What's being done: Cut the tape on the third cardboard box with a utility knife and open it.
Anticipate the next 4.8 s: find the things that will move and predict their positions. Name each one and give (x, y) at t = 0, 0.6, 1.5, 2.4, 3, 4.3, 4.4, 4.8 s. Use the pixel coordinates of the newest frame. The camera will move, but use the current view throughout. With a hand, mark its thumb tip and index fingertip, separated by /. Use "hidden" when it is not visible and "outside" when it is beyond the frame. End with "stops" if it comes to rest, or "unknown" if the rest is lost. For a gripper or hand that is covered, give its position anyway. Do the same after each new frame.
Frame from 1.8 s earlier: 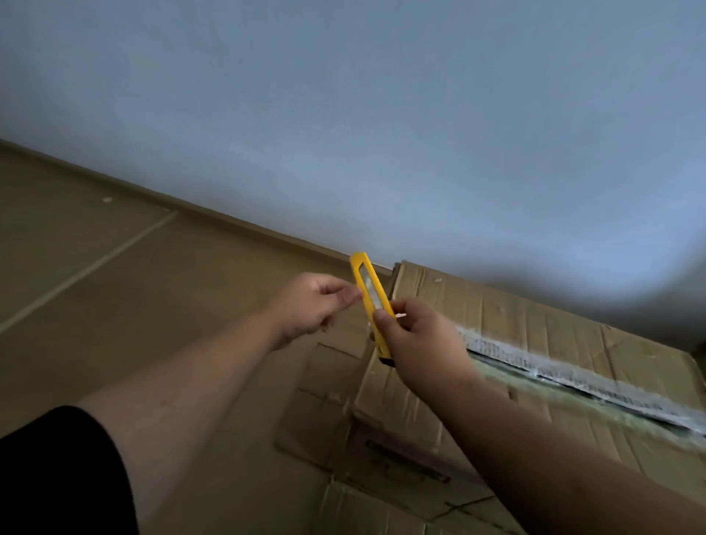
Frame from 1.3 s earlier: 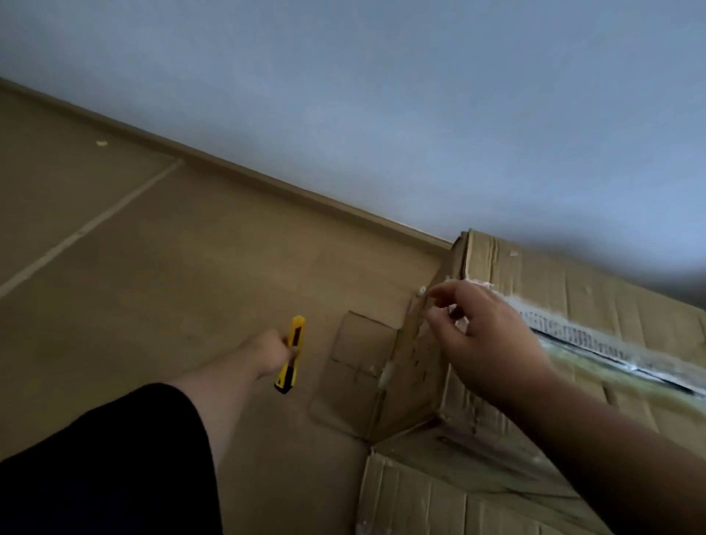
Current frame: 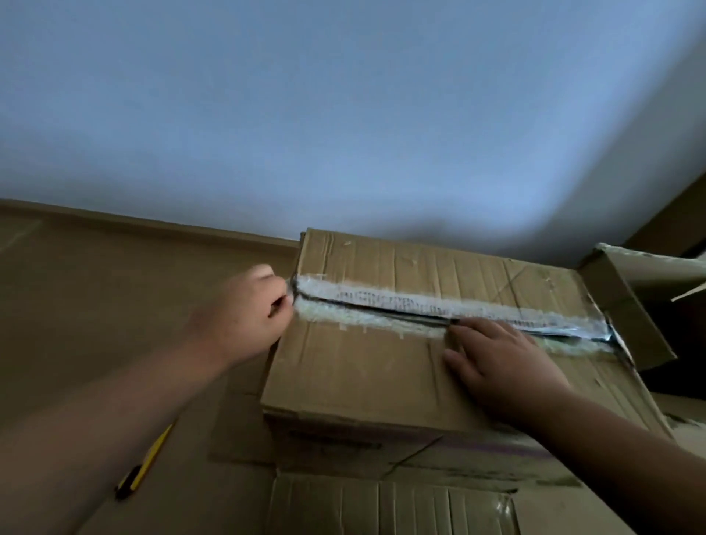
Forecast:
large cardboard detergent box with purple stripe: (441, 359) (414, 357) (432, 384) (418, 397) (426, 347) (411, 389) (409, 389) (412, 355)
left hand: (290, 293)/(269, 310) (400, 311)/(379, 316) (413, 301)/(363, 309) (400, 381)/(382, 370) (299, 242)/(295, 248) (320, 260)/(281, 292) (310, 260)/(283, 300) (237, 253)/(220, 252)
right hand: (445, 348)/(444, 324) (493, 350)/(502, 326) (596, 375)/(616, 375) (514, 412)/(525, 390) (669, 298)/(651, 280) (610, 376)/(599, 364) (612, 378)/(597, 361) (621, 330)/(591, 288)

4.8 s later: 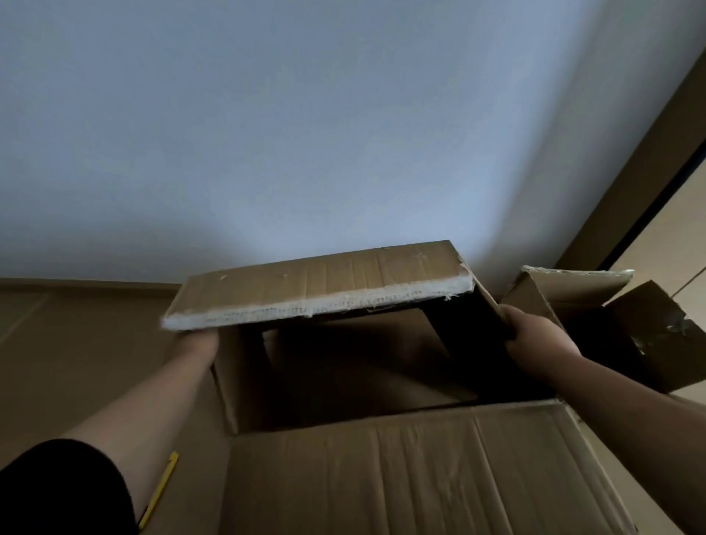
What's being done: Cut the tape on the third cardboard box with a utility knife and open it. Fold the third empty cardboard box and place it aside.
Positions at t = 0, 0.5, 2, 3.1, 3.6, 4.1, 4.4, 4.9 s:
large cardboard detergent box with purple stripe: (375, 381) (353, 396) (324, 434) (360, 401) (369, 408) stops
left hand: (211, 315)/(199, 314) (154, 325)/(189, 335) (265, 489)/(250, 477) (296, 499)/(299, 507) (311, 519)/outside (341, 502)/(334, 508) (382, 445)/(377, 450) (418, 425)/(419, 432)
right hand: (507, 343)/(486, 312) (477, 392)/(448, 354) outside/(367, 519) (445, 514)/(417, 477) outside/(418, 506) (452, 519)/(430, 490) (476, 413)/(460, 384) (569, 412)/(568, 397)

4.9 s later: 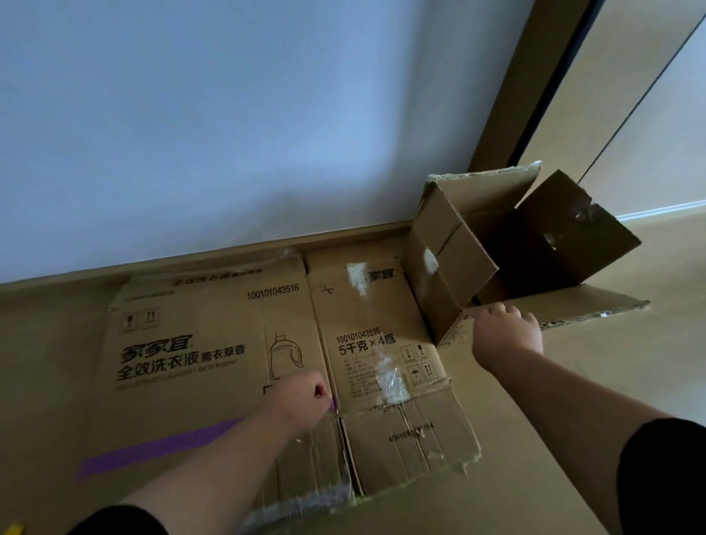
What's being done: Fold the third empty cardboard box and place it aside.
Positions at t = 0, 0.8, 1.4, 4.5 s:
smaller cardboard box with white shipping label: (513, 254) (520, 261) (489, 262) hidden
left hand: (327, 391)/(328, 399) (306, 403)/(306, 411) (323, 389)/(327, 397) unknown
right hand: (489, 331)/(487, 314) (456, 305)/(466, 322) (488, 262)/(490, 270) unknown

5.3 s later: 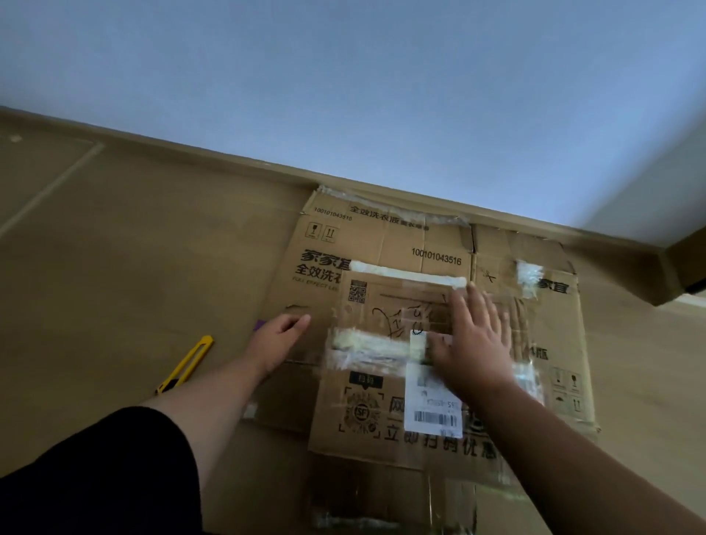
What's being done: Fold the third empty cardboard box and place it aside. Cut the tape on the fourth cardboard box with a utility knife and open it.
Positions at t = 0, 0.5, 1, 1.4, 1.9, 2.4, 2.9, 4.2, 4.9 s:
yellow utility knife: (184, 366) (178, 369) (197, 348) (292, 260) (473, 284) (623, 378) (601, 440) (604, 465) (635, 493)
left hand: (310, 315)/(306, 321) (170, 385)/(159, 374) (197, 365)/(191, 372) (293, 288)/(300, 277) (459, 293)/(470, 300) (527, 375)/(494, 343) (505, 367)/(471, 359) (494, 356)/(468, 361) (494, 350)/(473, 358)
right hand: (432, 327)/(459, 279) (330, 325)/(348, 290) (332, 328)/(349, 294) (347, 314)/(359, 284) (469, 271)/(444, 283) (599, 356)/(596, 359) (567, 411)/(565, 421) (563, 426)/(559, 436) (589, 453)/(591, 467)

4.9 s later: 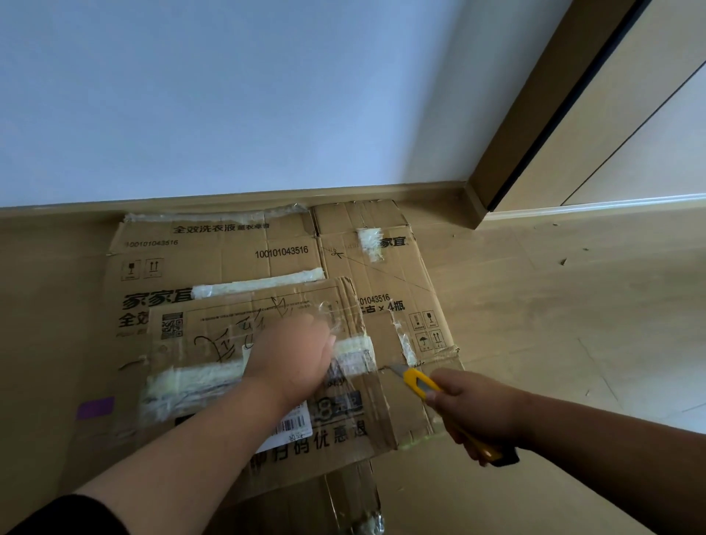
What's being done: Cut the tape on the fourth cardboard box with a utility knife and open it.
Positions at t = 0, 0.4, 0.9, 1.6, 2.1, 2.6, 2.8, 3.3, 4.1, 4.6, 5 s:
yellow utility knife: (452, 413) (331, 366) (134, 410) (94, 465) (80, 529) (65, 531) (73, 485) (82, 451) (74, 520) outside (65, 514)
left hand: (328, 332)/(314, 348) (296, 335)/(280, 359) (131, 365)/(137, 388) (112, 409)/(123, 409) (105, 468)/(122, 450) (85, 466)/(90, 473) (91, 429)/(102, 418) (94, 399)/(104, 376) (101, 457)/(117, 434) (87, 517)/(101, 505) (49, 454)/(20, 493)
right hand: (423, 390)/(428, 402) (313, 356)/(310, 355) (186, 403)/(170, 351) (190, 396)/(206, 347) (181, 402)/(186, 342) (180, 400)/(184, 339) (179, 401)/(183, 339) (181, 401)/(184, 339) (172, 406)/(182, 343) (168, 411)/(175, 345) (136, 433)/(130, 361)

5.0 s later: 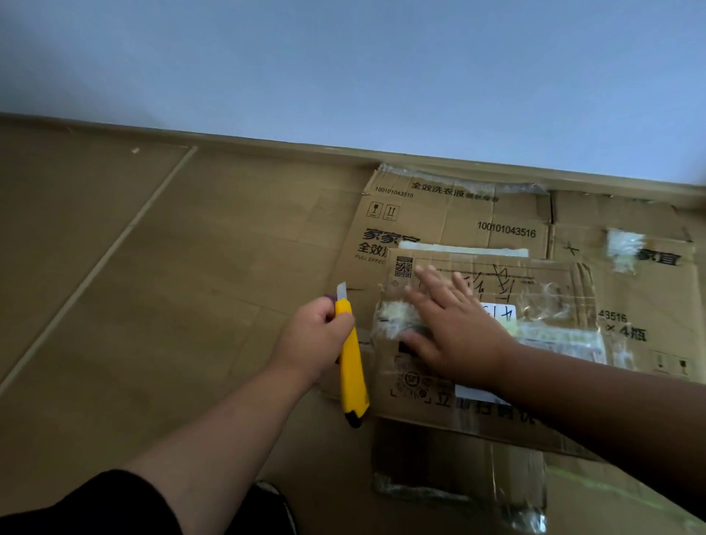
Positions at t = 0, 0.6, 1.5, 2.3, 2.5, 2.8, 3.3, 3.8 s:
yellow utility knife: (350, 359) (456, 326) (430, 319) (515, 331) (568, 338) (672, 356) outside (660, 357)
left hand: (348, 316)/(333, 331) (347, 253)/(344, 279) (393, 292)/(384, 306) (391, 293)/(381, 305) (391, 295)/(382, 304) (391, 294)/(379, 303) (394, 293)/(386, 279) (423, 282)/(418, 266)
right hand: (400, 330)/(403, 277) (455, 331)/(444, 317) (448, 326)/(427, 312) (525, 342)/(507, 326) (585, 351)/(563, 334) (696, 364)/(669, 352) outside (671, 381)/(635, 326)

